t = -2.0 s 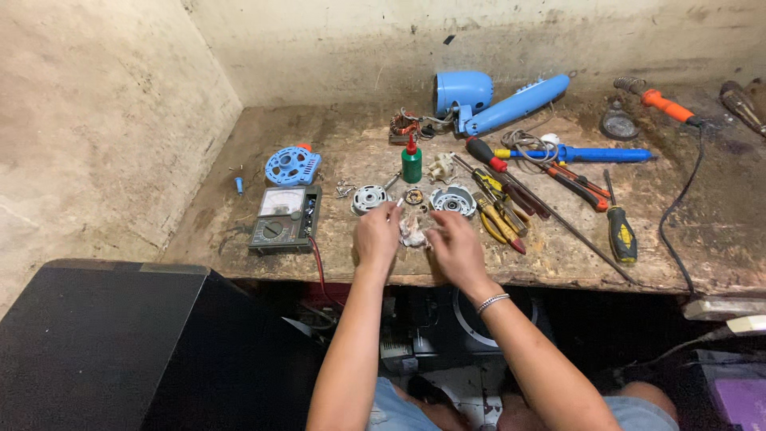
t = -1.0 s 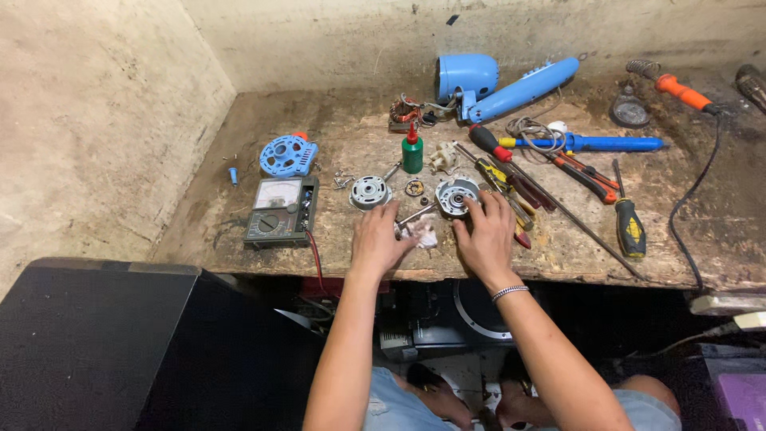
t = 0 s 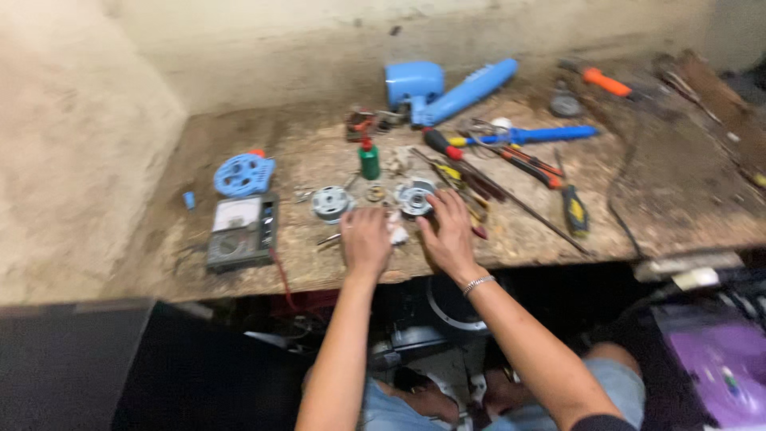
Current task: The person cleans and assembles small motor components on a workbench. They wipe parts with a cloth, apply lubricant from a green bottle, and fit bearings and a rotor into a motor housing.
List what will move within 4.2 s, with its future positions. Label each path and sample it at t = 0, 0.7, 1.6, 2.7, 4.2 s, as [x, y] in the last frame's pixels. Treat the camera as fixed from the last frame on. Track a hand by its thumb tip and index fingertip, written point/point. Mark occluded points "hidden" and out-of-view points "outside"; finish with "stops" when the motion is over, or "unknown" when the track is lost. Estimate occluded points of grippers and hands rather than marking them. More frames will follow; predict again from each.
left hand: [386, 222]/[388, 212] [390, 222]/[392, 214] [383, 226]/[385, 221] [371, 230]/[372, 219] [373, 229]/[375, 218]
right hand: [419, 220]/[427, 199] [718, 200]/[720, 191] [375, 185]/[374, 187] [409, 190]/[408, 188] [391, 187]/[392, 183]

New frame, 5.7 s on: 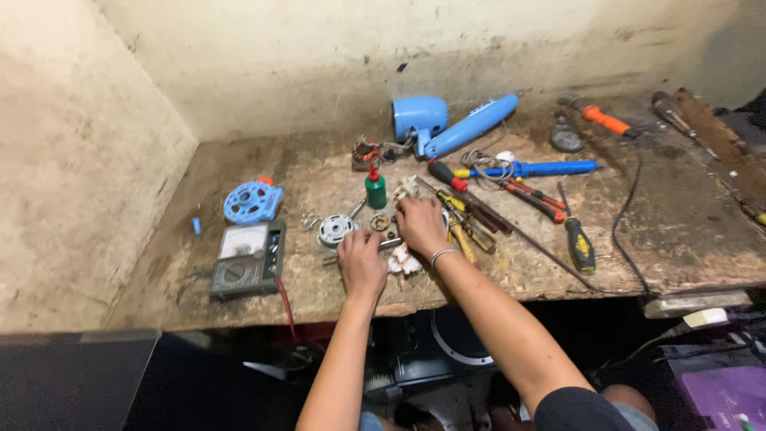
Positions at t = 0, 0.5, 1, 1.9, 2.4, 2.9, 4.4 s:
left hand: [377, 252]/[384, 244] [380, 255]/[384, 246] [388, 247]/[389, 240] [355, 235]/[337, 213] [391, 243]/[379, 229] [392, 257]/[392, 251] [390, 241]/[388, 236]

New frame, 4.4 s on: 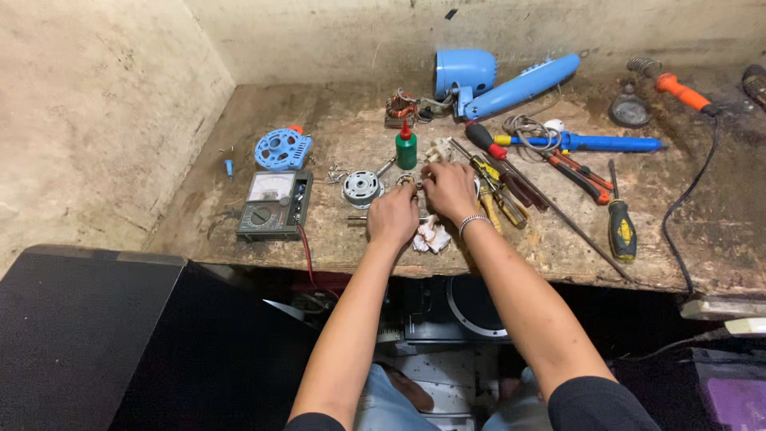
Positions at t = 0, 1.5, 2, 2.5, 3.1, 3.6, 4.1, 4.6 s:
metal rotor with shaft: [389, 220] [389, 220] [389, 220] [389, 220] [389, 220] [381, 220] [378, 220] [380, 160]
silver motor end housing with pivot pin: [361, 188] [361, 188] [361, 188] [361, 188] [361, 188] [343, 184] [317, 215] [315, 225]
left hand: [414, 203]/[413, 197] [401, 211]/[403, 207] [402, 211]/[403, 209] [393, 212]/[396, 201] [369, 187]/[349, 166] [365, 189]/[330, 161] [297, 204]/[312, 201] [288, 213]/[311, 211]
right hand: [424, 181]/[425, 177] [388, 175]/[393, 167] [356, 149]/[358, 152] [417, 194]/[421, 188] [440, 188]/[432, 171] [417, 233]/[412, 220] [396, 217]/[398, 216] [382, 170]/[384, 177]

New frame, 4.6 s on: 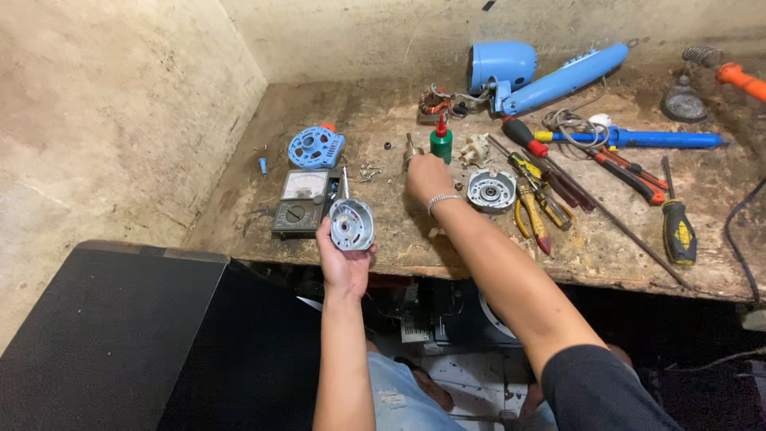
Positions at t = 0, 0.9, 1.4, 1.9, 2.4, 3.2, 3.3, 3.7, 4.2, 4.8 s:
metal rotor with shaft: [414, 159] [391, 170] stops
silver motor end housing with pivot pin: [351, 225] [431, 201] [438, 204] [439, 206] [433, 204] [432, 204] [431, 205] [431, 206] [431, 205] [414, 206]
left hand: [326, 214]/[347, 211] [409, 190]/[433, 188] [417, 196]/[433, 190] [417, 200]/[436, 193] [415, 199]/[433, 193] [413, 200]/[431, 194] [411, 200]/[431, 193] [413, 200]/[432, 191] [413, 200]/[432, 192] [391, 206]/[408, 195]
right hand: [416, 169]/[418, 176] [481, 178]/[475, 177] [439, 207]/[442, 197] [437, 209]/[440, 205] [433, 211]/[434, 206] [434, 215]/[436, 213] [435, 212]/[436, 206] [437, 212]/[439, 211] [435, 210]/[437, 213] [462, 170]/[462, 167]

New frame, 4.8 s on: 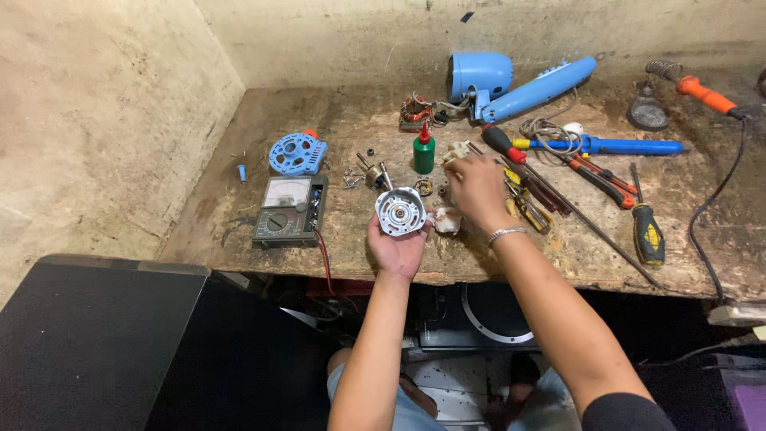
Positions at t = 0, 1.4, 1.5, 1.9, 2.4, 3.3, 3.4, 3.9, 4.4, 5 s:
round metal bearing retainer ring: [423, 187] [434, 194] [431, 200] [409, 207] [409, 210] stops
right hand: [447, 176]/[447, 173] [438, 207]/[435, 172] [436, 215]/[429, 178] [421, 211]/[409, 193] [421, 220]/[411, 198] [414, 219]/[397, 210] [414, 218]/[397, 210] [413, 227]/[409, 207] [415, 225]/[410, 210] [424, 202]/[420, 181]

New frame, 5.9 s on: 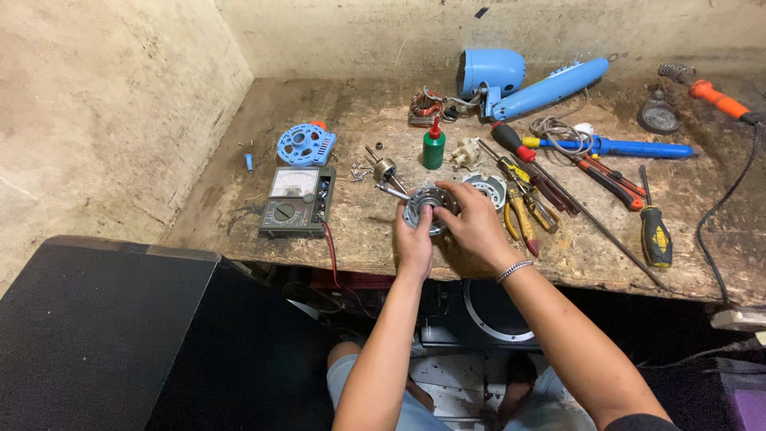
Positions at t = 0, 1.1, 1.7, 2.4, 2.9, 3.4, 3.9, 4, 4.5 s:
round metal bearing retainer ring: [427, 210] [436, 209] [436, 208] [437, 209] [482, 168] [471, 179] [435, 194] [430, 193] [423, 191]
left hand: [428, 205]/[416, 195] [439, 204]/[425, 195] [421, 198]/[422, 188] [420, 199]/[425, 190] [418, 207]/[414, 204] [417, 198]/[409, 192] [429, 189]/[430, 184] [422, 186]/[425, 183] [428, 188]/[420, 177]
right hand: [437, 211]/[436, 183] [444, 209]/[448, 187] [434, 223]/[440, 198] [438, 224]/[442, 201] [494, 170]/[483, 172] [490, 175]/[467, 183] [450, 198]/[442, 214] [458, 196]/[455, 196] [520, 209]/[530, 207]

